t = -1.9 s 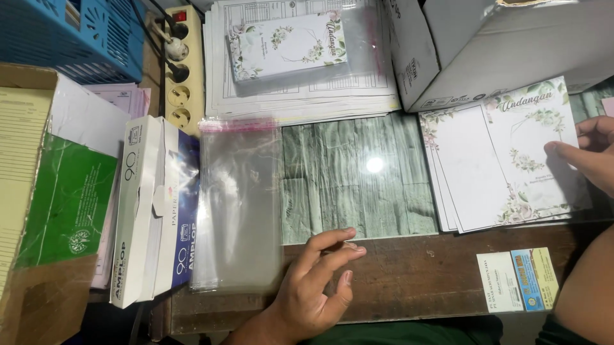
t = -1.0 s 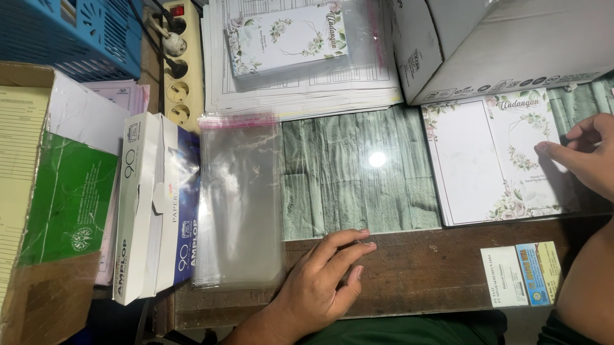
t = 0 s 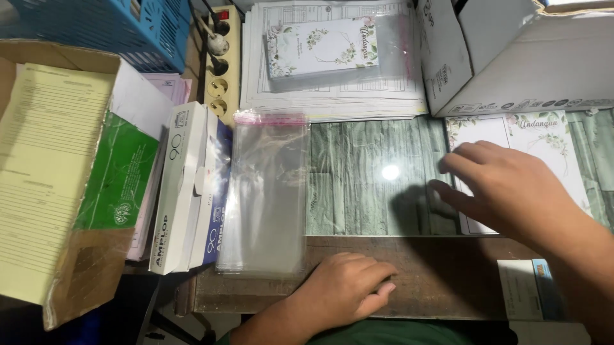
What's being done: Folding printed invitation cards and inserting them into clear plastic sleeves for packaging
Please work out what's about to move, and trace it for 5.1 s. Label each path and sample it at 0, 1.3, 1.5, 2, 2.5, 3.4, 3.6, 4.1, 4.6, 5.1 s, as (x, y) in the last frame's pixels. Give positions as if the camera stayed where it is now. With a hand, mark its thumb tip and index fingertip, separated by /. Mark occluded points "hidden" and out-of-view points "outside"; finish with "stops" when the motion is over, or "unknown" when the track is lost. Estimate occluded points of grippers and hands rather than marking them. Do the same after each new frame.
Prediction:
floral invitation card: (322, 47) (325, 69) (355, 134) (396, 207) (373, 162) (363, 163) (357, 161) (357, 165) (365, 170) (498, 134)
clear plastic sleeve: (340, 46) (341, 73) (372, 141) (412, 217) (392, 164) (386, 167) (380, 166) (380, 172) (387, 175) (368, 159)
left hand: (391, 286)/(393, 274) (378, 289)/(384, 281) (296, 246)/(359, 229) (288, 170)/(306, 164) (305, 183)/(298, 158) (309, 175)/(312, 171) (302, 174)/(305, 169) (303, 172)/(307, 165) (308, 173)/(312, 163) (268, 163)/(242, 132)
right hand: (440, 184)/(455, 175) (378, 86)/(372, 80) (404, 152)/(406, 145) (440, 281)/(451, 292) (465, 248)/(467, 225) (469, 168)/(472, 159) (495, 163)/(478, 156) (514, 166)/(451, 161) (532, 170)/(434, 180) (606, 136)/(592, 126)

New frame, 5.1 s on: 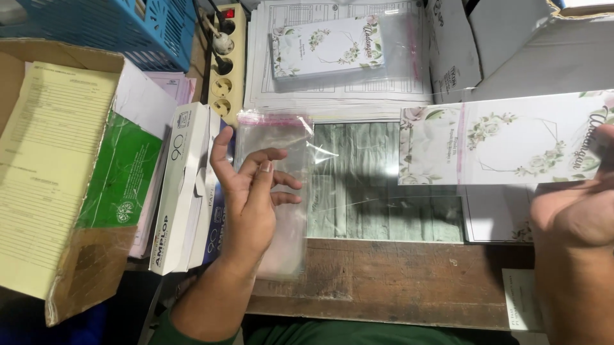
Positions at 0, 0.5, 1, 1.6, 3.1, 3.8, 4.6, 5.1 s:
floral invitation card: (507, 140) (493, 134) (480, 136) (473, 136) (469, 140) (468, 142) (465, 142) (462, 143)
clear plastic sleeve: (369, 163) (296, 181) (303, 202) (313, 195) (282, 202) (283, 193) (289, 196) (273, 192)
left hand: (267, 165)/(242, 133) (241, 241)/(245, 199) (259, 229)/(262, 218) (273, 240)/(281, 223) (280, 253)/(280, 232) (273, 254)/(259, 233) (273, 261)/(294, 238) (278, 253)/(274, 219)
right hand: outside/(609, 133) (602, 166)/(603, 165) (594, 176)/(575, 133) (581, 165)/(552, 131) (574, 164)/(546, 134) (571, 165)/(545, 134) (568, 163)/(541, 135) (566, 163)/(537, 136)

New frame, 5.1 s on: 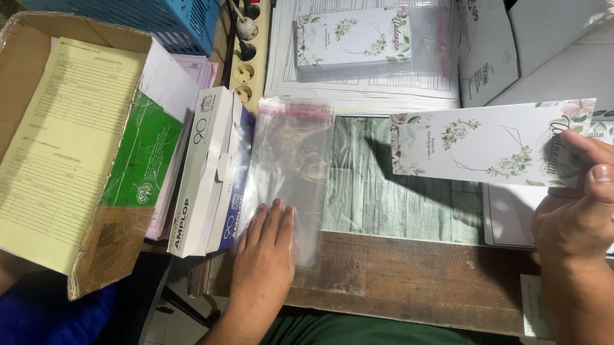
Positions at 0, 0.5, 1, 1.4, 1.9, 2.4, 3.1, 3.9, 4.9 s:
floral invitation card: (489, 143) (476, 150) (446, 239) (431, 236) (424, 228) (425, 227) (416, 209) (478, 243) (480, 307)
left hand: (292, 243)/(289, 209) (348, 255)/(293, 196) (442, 312)/(393, 201) (451, 312)/(392, 194) (447, 302)/(389, 191) (445, 301)/(386, 191) (428, 285)/(388, 186) (438, 285)/(430, 220) (418, 265)/(407, 256)
right hand: (603, 169)/(571, 140) (541, 163)/(549, 142) (491, 229)/(468, 187) (460, 272)/(446, 171) (451, 270)/(431, 177) (455, 270)/(431, 177) (448, 209)/(442, 188) (438, 237)/(427, 202) (461, 255)/(421, 252)

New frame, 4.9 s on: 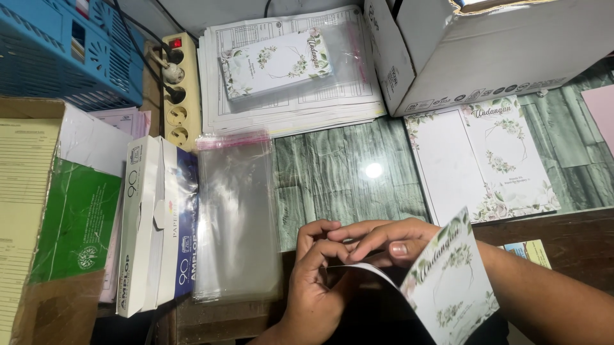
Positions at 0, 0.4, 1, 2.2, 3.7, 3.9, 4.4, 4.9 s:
floral invitation card: (417, 297) (363, 257) (340, 210) (342, 209) (338, 204) (331, 185) stops
left hand: (362, 268)/(349, 263) (292, 250)/(288, 243) (300, 226)/(250, 168) (309, 223)/(275, 169) (305, 214)/(269, 164) (296, 207)/(260, 162) stops
right hand: (389, 252)/(357, 257) (430, 201)/(385, 203) (378, 207)/(402, 141) (338, 196)/(338, 161) (363, 244)/(341, 220) (354, 234)/(337, 206) (364, 274)/(335, 223) (378, 278)/(340, 246)

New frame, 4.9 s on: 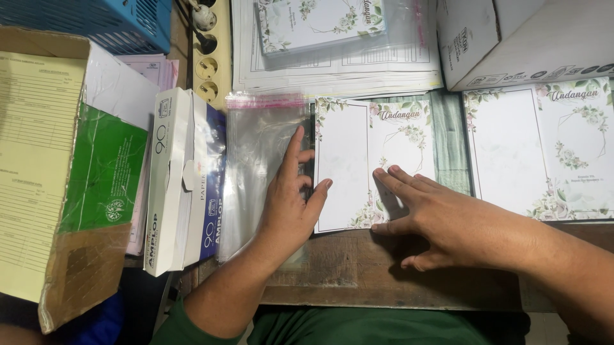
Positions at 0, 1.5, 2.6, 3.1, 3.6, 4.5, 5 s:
floral invitation card: (369, 165) (386, 173) (373, 173) (375, 173) (380, 174) (393, 165) (534, 162)
left hand: (327, 183)/(297, 129) (332, 189)/(310, 137) (332, 189)/(308, 137) (333, 188)/(306, 135) (332, 187)/(307, 134) (327, 187)/(283, 130) (358, 222)/(326, 144)
right hand: (407, 268)/(371, 229) (383, 211)/(378, 169) (400, 245)/(376, 200) (397, 248)/(381, 214) (399, 262)/(381, 227) (447, 151)/(496, 52) (595, 136)/outside

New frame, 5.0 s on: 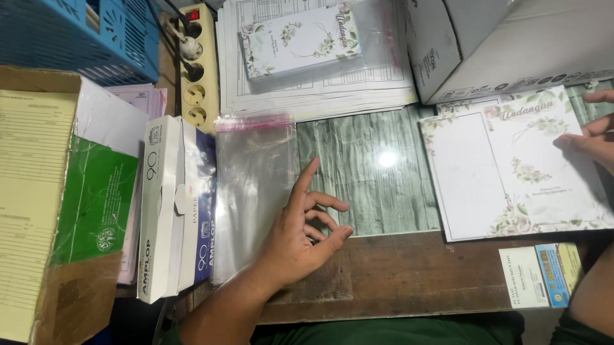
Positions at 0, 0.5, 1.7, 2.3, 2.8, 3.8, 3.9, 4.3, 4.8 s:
floral invitation card: (503, 165) (516, 156) (472, 157) stops
floral invitation card in clear sleeve: (300, 40) (300, 40) (300, 40) (293, 43) (302, 71) (352, 171) (348, 170) (348, 173) (353, 178)
left hand: (348, 232)/(313, 160) (347, 231)/(317, 163) (337, 220)/(334, 182) (329, 225)/(333, 202) (329, 226)/(335, 208) (307, 205)/(307, 181) (305, 206)/(310, 182) stops
right hand: (559, 138)/(581, 98) (557, 130)/(579, 115) (504, 134)/(531, 137) (327, 88)/(305, 40) (339, 87)/(343, 88) (477, 158)/(492, 115) (475, 163)/(485, 139) (493, 162)/(454, 154) (492, 170)/(439, 160)

